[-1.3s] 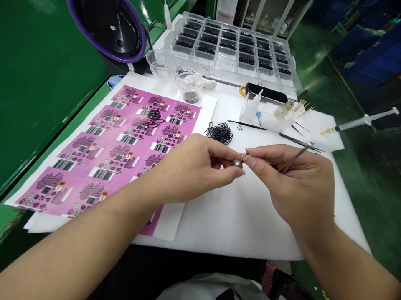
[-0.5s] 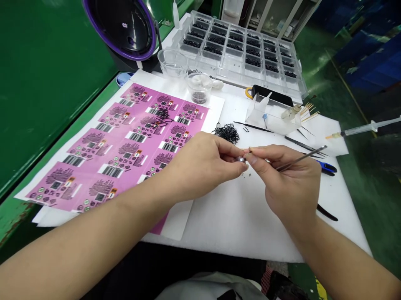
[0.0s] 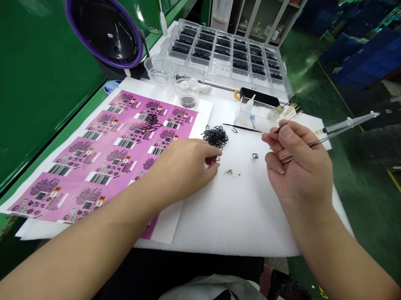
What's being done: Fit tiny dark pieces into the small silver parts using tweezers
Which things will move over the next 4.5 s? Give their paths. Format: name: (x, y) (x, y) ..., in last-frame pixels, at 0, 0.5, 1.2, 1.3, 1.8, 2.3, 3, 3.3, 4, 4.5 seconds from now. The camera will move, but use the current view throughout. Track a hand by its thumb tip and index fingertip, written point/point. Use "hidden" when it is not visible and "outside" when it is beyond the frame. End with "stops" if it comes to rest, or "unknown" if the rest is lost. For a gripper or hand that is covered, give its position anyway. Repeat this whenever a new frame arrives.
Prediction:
metal tweezers: (326, 139) (268, 145) (291, 140) (291, 139) (274, 147) (259, 147) (260, 155) (257, 153) (258, 156) (274, 155)
small bent black piece: (278, 130) (240, 150) (193, 116) (137, 74) (143, 126) hidden hidden hidden hidden hidden
left hand: (218, 164)/(222, 159) (226, 151)/(243, 147) (191, 123)/(198, 117) (147, 94)/(145, 78) (136, 128)/(136, 131) (204, 163)/(206, 156) (221, 155)/(219, 150) (222, 147)/(225, 150) (213, 161)/(220, 156) (217, 168)/(221, 165)
right hand: (272, 132)/(273, 129) (241, 151)/(237, 150) (275, 124)/(251, 142) (278, 124)/(254, 142) (267, 134)/(253, 155) (254, 159)/(253, 159) (243, 164)/(237, 165) (235, 167)/(233, 165) (236, 169)/(232, 167) (242, 168)/(240, 164)

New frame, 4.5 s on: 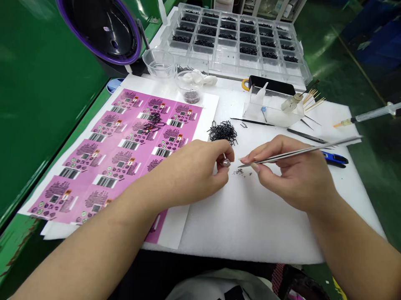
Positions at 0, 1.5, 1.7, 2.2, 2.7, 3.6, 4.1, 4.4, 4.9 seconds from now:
metal tweezers: (294, 153) (311, 184) (295, 154) (276, 158) (279, 158) (307, 173) (309, 174) (307, 174) (313, 177)
small rounded silver part: (226, 163) (231, 169) (227, 161) (227, 158) (224, 159) (230, 169) stops
left hand: (226, 168)/(230, 164) (230, 169)/(248, 174) (225, 164)/(239, 168) (227, 161)/(240, 163) (226, 164)/(235, 162) (230, 174)/(235, 185) (228, 174)/(234, 184) (229, 173)/(236, 182) (232, 170)/(246, 177)
right hand: (254, 168)/(252, 164) (256, 179)/(256, 175) (257, 167)/(256, 164) (252, 170)/(246, 167) (253, 169)/(247, 167) (254, 177)/(255, 172) (253, 178)/(251, 170) (253, 177)/(251, 169) (255, 178)/(254, 169)

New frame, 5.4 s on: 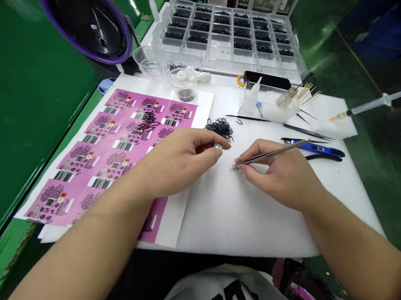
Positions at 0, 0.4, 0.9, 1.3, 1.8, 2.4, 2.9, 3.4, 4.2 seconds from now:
metal tweezers: (271, 154) (270, 155) (270, 155) (269, 156) (306, 156) (305, 157) (303, 159) (308, 167) (271, 153)
small rounded silver part: (218, 147) (218, 148) (219, 149) (220, 150) (228, 158) (229, 161) (228, 161) (226, 163) (220, 151)
left hand: (219, 151)/(229, 150) (218, 152)/(230, 150) (217, 154)/(229, 150) (221, 154)/(232, 151) (234, 162)/(243, 161) (234, 164)/(241, 166) (232, 165)/(238, 168) (227, 164)/(239, 170) (219, 154)/(231, 155)
right hand: (244, 167)/(240, 163) (245, 168)/(239, 165) (245, 168)/(239, 165) (245, 168)/(239, 165) (251, 164)/(253, 159) (249, 166)/(249, 161) (249, 167)/(248, 161) (253, 170)/(253, 163) (246, 167)/(241, 164)

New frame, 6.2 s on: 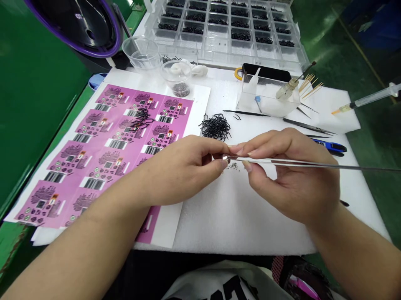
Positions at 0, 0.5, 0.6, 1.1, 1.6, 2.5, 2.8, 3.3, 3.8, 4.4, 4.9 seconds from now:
metal tweezers: (310, 164) (311, 172) (312, 174) (311, 172) (312, 177) (280, 144) (309, 145) (271, 173) (275, 139) (249, 141) (261, 153)
small rounded silver part: (226, 159) (225, 160) (225, 160) (224, 161) (225, 161) (227, 159) (228, 160) (228, 159) (223, 150) (212, 136) (215, 140)
small silver cylinder: hidden hidden hidden hidden hidden (263, 146) (257, 137) (233, 157) (260, 142) hidden hidden
left hand: (229, 161)/(235, 170) (226, 164)/(237, 173) (226, 164)/(237, 176) (226, 163)/(232, 178) (228, 165)/(229, 179) (226, 162)/(242, 164) (228, 164)/(243, 164) (233, 164)/(239, 173) (229, 156)/(238, 150) (217, 144)/(230, 140) (218, 149)/(230, 144)
right hand: (249, 168)/(250, 165) (249, 172)/(250, 166) (249, 172)/(250, 168) (250, 171)/(251, 167) (251, 174)/(251, 169) (265, 148)/(259, 146) (261, 146)/(260, 136) (242, 166)/(232, 159) (256, 143)/(258, 137) (236, 137)/(234, 142) (259, 157)/(259, 164)

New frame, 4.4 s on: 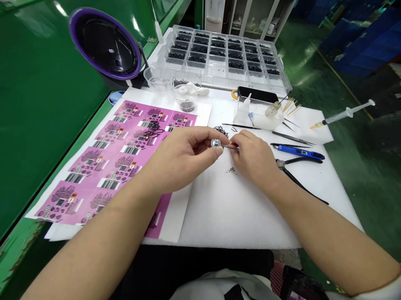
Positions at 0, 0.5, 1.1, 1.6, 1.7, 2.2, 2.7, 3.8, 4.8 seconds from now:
metal tweezers: (244, 149) (255, 159) (256, 158) (299, 150) (294, 156) (282, 165) (280, 165) (275, 170) (266, 165)
small rounded silver part: (216, 143) (217, 147) (218, 147) (227, 158) stops
small bent black piece: hidden (245, 159) (245, 154) (247, 148) (241, 151) (235, 156) (234, 157) (233, 159) (230, 158)
left hand: (219, 150)/(229, 147) (220, 154)/(229, 150) (220, 154)/(230, 151) (231, 164)/(238, 160) (233, 166)/(238, 167) (231, 168)/(220, 179) (231, 168)/(222, 180) (231, 170)/(220, 180) (230, 170)/(231, 179)
right hand: (234, 146)/(232, 150) (254, 162)/(253, 169) (241, 157)/(239, 155) (251, 149)/(251, 140) (246, 154)/(246, 147) (241, 157)/(236, 153) (241, 159)/(235, 153) (240, 164)/(234, 156) (236, 161)/(231, 158)

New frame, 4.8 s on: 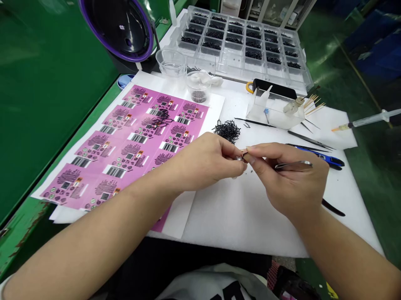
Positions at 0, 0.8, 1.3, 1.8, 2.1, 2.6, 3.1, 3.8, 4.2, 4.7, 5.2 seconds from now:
metal tweezers: (287, 167) (279, 154) (302, 144) (280, 143) (283, 147) (286, 151) (276, 149) (275, 150) (275, 148) (274, 149) (302, 147)
small rounded silver part: (241, 158) (235, 151) (232, 147) (232, 147) (232, 147) (233, 143) (234, 138) (232, 144) (234, 149) (233, 153) (239, 158)
small bent black piece: (244, 155) (256, 147) (243, 133) (154, 122) hidden hidden hidden hidden hidden hidden hidden
left hand: (243, 168)/(242, 178) (244, 143)/(258, 142) (230, 132)/(235, 135) (147, 122)/(150, 134) (148, 117)/(151, 126) (229, 150)/(229, 154) (234, 141)/(238, 134) (238, 151)/(241, 147) (237, 155)/(237, 149) (238, 157)/(239, 154) (243, 161)/(247, 163)
right hand: (251, 159)/(246, 155) (259, 146)/(255, 149) (281, 133)/(258, 144) (261, 149)/(269, 159) (267, 155)/(266, 162) (258, 159)/(254, 158) (249, 161)/(249, 161) (249, 162)/(249, 162) (249, 162)/(248, 163) (249, 161)/(248, 163) (257, 156)/(258, 153)

